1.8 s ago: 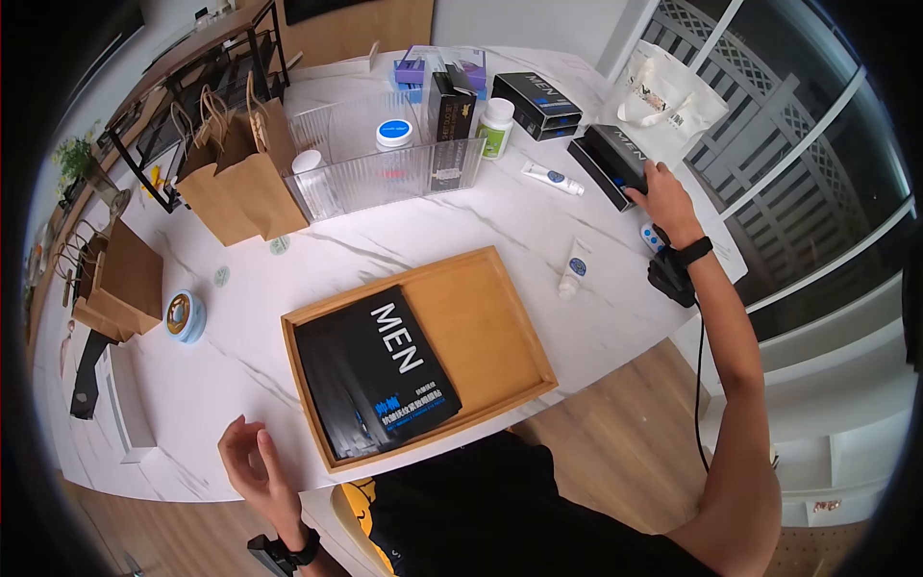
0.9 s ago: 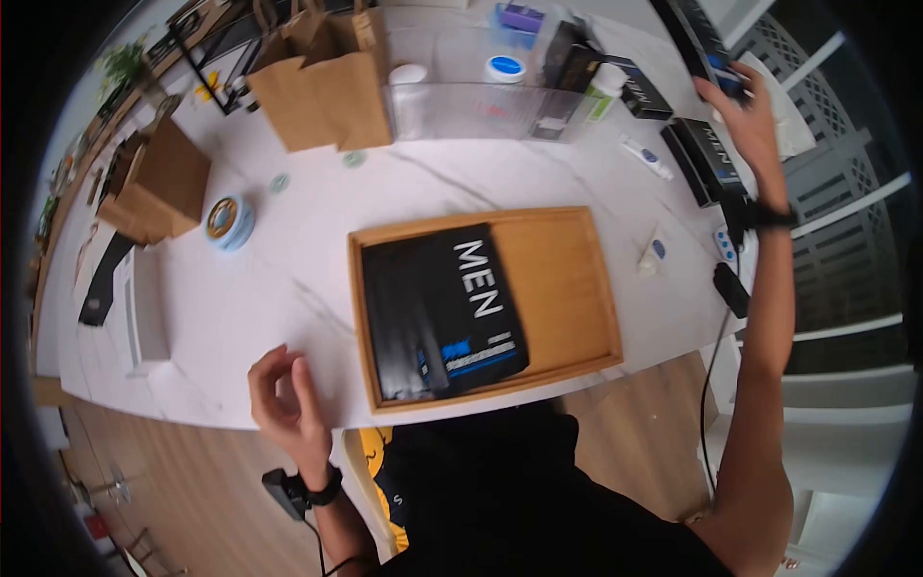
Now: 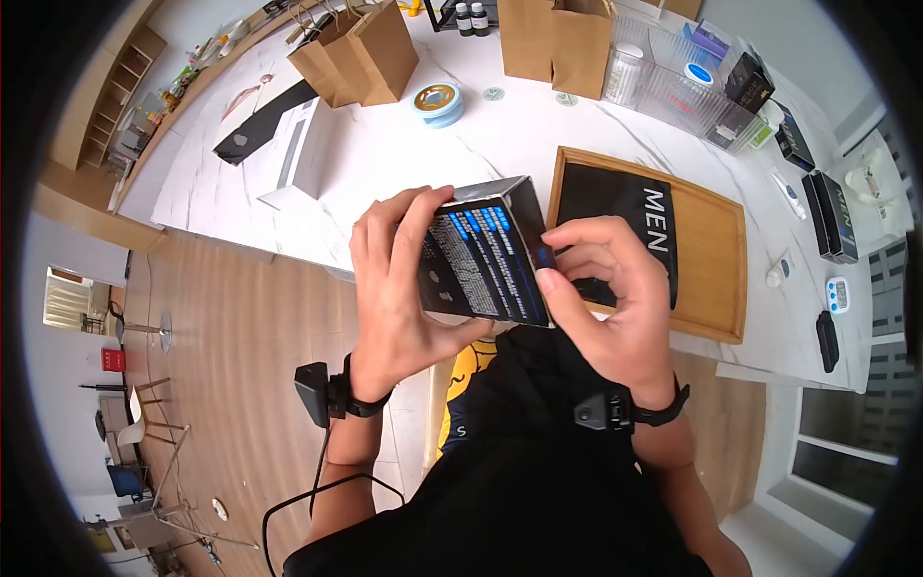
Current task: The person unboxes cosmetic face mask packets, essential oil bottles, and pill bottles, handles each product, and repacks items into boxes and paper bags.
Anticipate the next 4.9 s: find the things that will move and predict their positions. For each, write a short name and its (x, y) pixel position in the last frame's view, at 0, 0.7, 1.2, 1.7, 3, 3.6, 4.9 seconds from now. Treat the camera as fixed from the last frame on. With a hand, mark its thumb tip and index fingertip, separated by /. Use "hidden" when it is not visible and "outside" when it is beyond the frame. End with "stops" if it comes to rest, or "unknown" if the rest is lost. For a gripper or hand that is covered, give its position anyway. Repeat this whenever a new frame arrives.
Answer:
black MEN face mask box: (483, 257) (500, 280) (410, 210) stops
stack of black MEN face mask packets: (623, 216) (623, 216) (614, 239) (613, 232) (544, 268) (462, 265) (450, 254)
left hand: (477, 306)/(437, 186) (478, 324)/(480, 199) (514, 255)/(472, 164) (606, 345)/(587, 252) (543, 365)/(595, 289) (497, 308)/(509, 260) (483, 280)/(493, 249)
right hand: (545, 280)/(555, 238) (590, 263)/(593, 201) (662, 249)/(679, 247) (624, 243)/(628, 230) (577, 320)/(622, 225) (655, 229)/(666, 207) (636, 250)/(614, 215)

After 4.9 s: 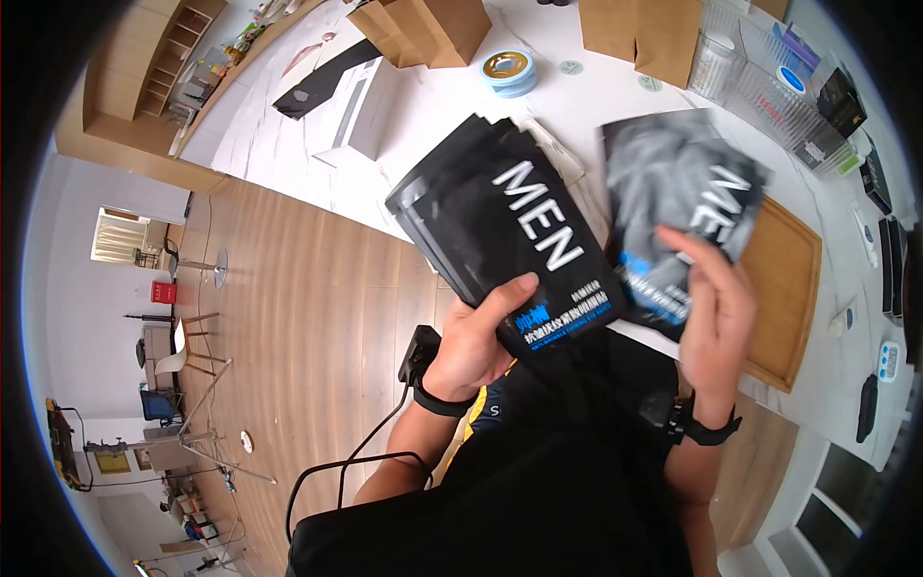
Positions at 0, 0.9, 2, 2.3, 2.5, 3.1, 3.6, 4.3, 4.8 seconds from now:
stack of black MEN face mask packets: (505, 238) (571, 239) (601, 230) (739, 229) (662, 235) (787, 278) (823, 305) (823, 302) (788, 240)
single black MEN face mask packet: (664, 220) (664, 220) (664, 220) (664, 220) (664, 220) (664, 220) (698, 257) (751, 252) hidden
left hand: (532, 279)/(550, 242) (565, 287)/(566, 240) (612, 296)/(600, 250) (580, 267)/(583, 240) (626, 284)/(618, 250) (720, 305)/(695, 256) (699, 289)/(688, 239) (752, 300)/(733, 180) (759, 310)/(751, 220)
right hand: (706, 272)/(689, 228) (630, 289)/(644, 283) (652, 291)/(668, 275) (730, 266)/(729, 260) (677, 290)/(691, 275) (775, 322)/(788, 309) (821, 330)/(817, 328) (810, 326)/(807, 319) (763, 308)/(819, 255)

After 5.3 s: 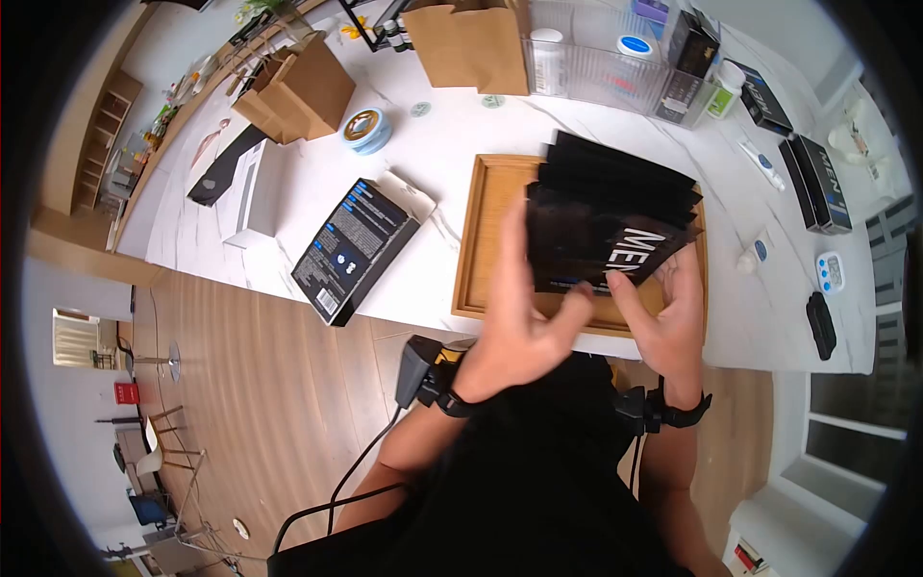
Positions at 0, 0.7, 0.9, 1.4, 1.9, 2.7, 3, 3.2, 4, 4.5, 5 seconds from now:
black MEN face mask box: (358, 248) (358, 248) (368, 233) (412, 194) (401, 174) (399, 192) (397, 206) (399, 212) (398, 210) stops
stack of black MEN face mask packets: (609, 216) (644, 271) (648, 269) (493, 168) (382, 221) (414, 305) (413, 323) (416, 335) (427, 331) (365, 27) (296, 85)
left hand: (578, 294)/(538, 187) (429, 264)/(386, 185) (369, 278)/(322, 194) (446, 238)/(322, 194) (448, 247)/(349, 193) (402, 266)/(329, 155) (398, 276)/(331, 176) (405, 275)/(330, 183) (406, 252)/(307, 187) (401, 245)/(315, 188) (407, 240)/(289, 182)
right hand: (608, 277)/(637, 222) (627, 300)/(638, 278) (624, 300)/(637, 274) (514, 280)/(471, 181) (442, 250)/(376, 203) (461, 258)/(405, 254) (468, 277)/(405, 281) (468, 284)/(403, 290) (482, 302)/(442, 284) (372, 52)/(359, 12) (288, 137)/(285, 107)

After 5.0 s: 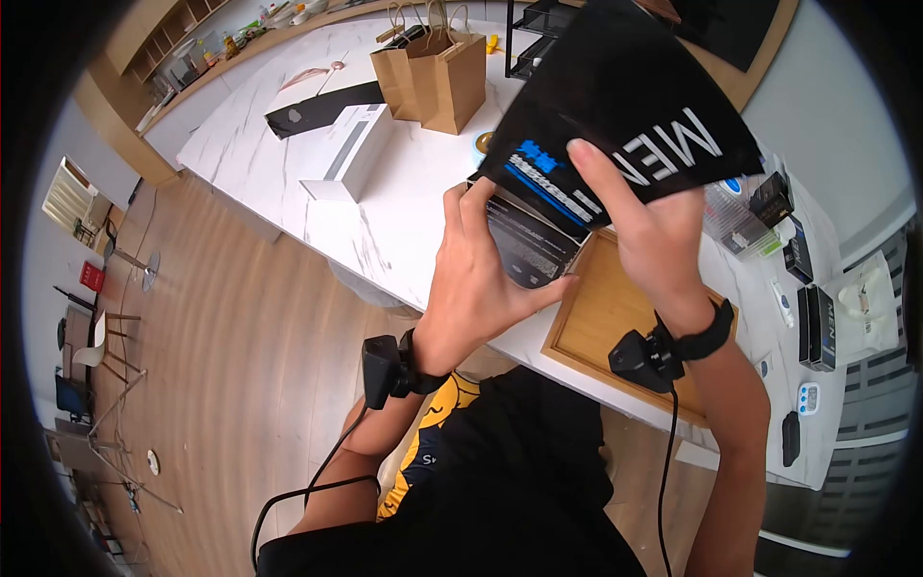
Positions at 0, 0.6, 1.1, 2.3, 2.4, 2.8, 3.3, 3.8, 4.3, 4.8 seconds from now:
black MEN face mask box: (531, 238) (539, 249) (529, 257) (548, 239) (538, 242) (535, 238) (587, 247) (547, 246) (581, 221) (858, 309)
stack of black MEN face mask packets: (613, 123) (584, 115) (552, 162) (553, 211) hidden hidden hidden hidden hidden hidden
left hand: (561, 277)/(491, 174) (566, 280)/(468, 156) (568, 274)/(465, 158) (532, 233)/(490, 190) (547, 249)/(483, 184) (579, 272)/(491, 178) (578, 284)/(505, 192) (515, 292)/(493, 239) (523, 290)/(517, 252) (494, 278)/(484, 248)
right hand: (578, 153)/(582, 125) (562, 136)/(570, 124) (529, 225)/(554, 162) (611, 209)/(592, 194) (595, 224)/(582, 193) (580, 245)/(569, 214) (586, 271)/(582, 225) (565, 301)/(577, 255) (611, 291)/(628, 235) (868, 353)/(864, 345)

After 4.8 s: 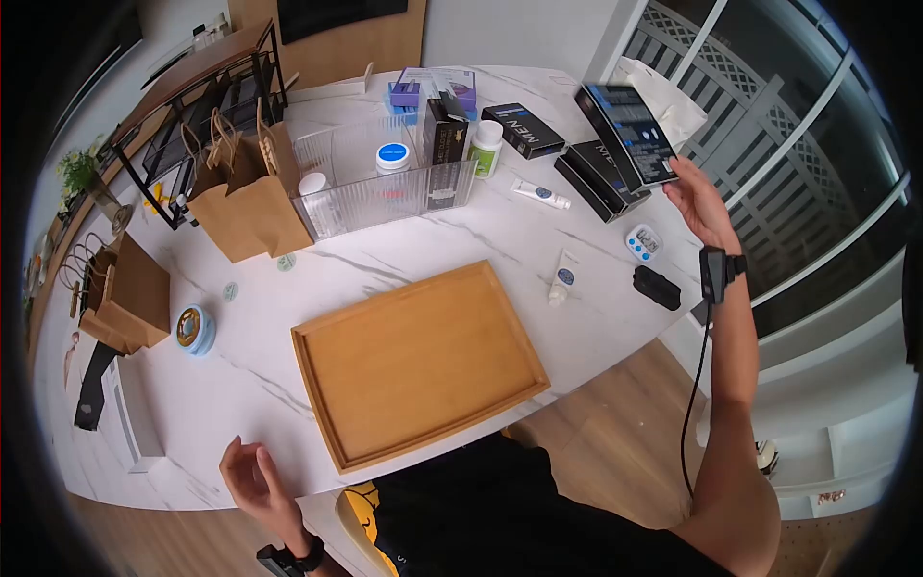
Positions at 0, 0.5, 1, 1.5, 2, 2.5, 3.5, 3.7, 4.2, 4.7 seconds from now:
black MEN face mask box: (629, 136) (619, 160) (615, 163) (608, 158) (610, 149) stops
white pill bottle with green label: (485, 150) (485, 150) (485, 150) (485, 150) (485, 150) (486, 151) (336, 124) (339, 144) (336, 184) (398, 180)
white pill bottle cap: (490, 130) (490, 130) (490, 130) (490, 130) (490, 130) (492, 129) (341, 32) (331, 58) (334, 90) (409, 143)
left hand: (264, 452)/(239, 436) (267, 445)/(258, 440) (266, 444)/(264, 442) (268, 443)/(266, 443) (270, 439)/(269, 441) (274, 441)/(271, 441) (282, 27)/(404, 52) (268, 56)/(395, 67) (283, 52)/(377, 99) (441, 206)/(406, 122)
right hand: (675, 162)/(665, 157) (652, 170)/(657, 175) (620, 196)/(651, 172) (609, 191)/(643, 168) (553, 184)/(559, 169) (487, 140)/(484, 121) (399, 177)/(403, 26) (353, 234)/(356, 6) (362, 238)/(330, 54) (413, 282)/(392, 89)

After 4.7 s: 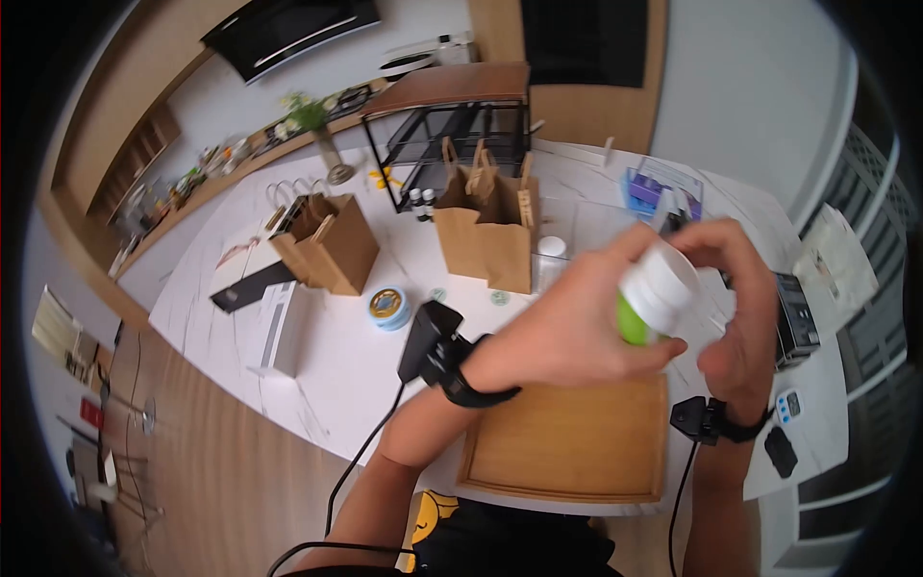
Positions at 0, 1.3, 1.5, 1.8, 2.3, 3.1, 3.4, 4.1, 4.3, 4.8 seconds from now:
white pill bottle with green label: (646, 303) (647, 326) (632, 370) (657, 445) (658, 400) (655, 348) (651, 350) (608, 318) (617, 312) (617, 312)
white pill bottle cap: (665, 278) (680, 317) (719, 377) (803, 318) (766, 305) (683, 331) (683, 331) (657, 310) (652, 300) (646, 301)
left hand: (672, 342)/(673, 268) (657, 376)/(665, 323) (627, 420)/(649, 373) (649, 483)/(679, 411) (630, 470)/(664, 362) (626, 374)/(626, 306) (640, 383)/(638, 327) (613, 353)/(623, 304) (618, 336)/(622, 285) (617, 331)/(623, 285)
right hand: (647, 399)/(678, 249) (657, 365)/(676, 287) (654, 410)/(705, 327) (735, 380)/(801, 257) (700, 353)/(753, 241) (668, 370)/(665, 309) (636, 386)/(676, 307) (663, 333)/(647, 271) (666, 330)/(652, 261) (657, 334)/(646, 266)

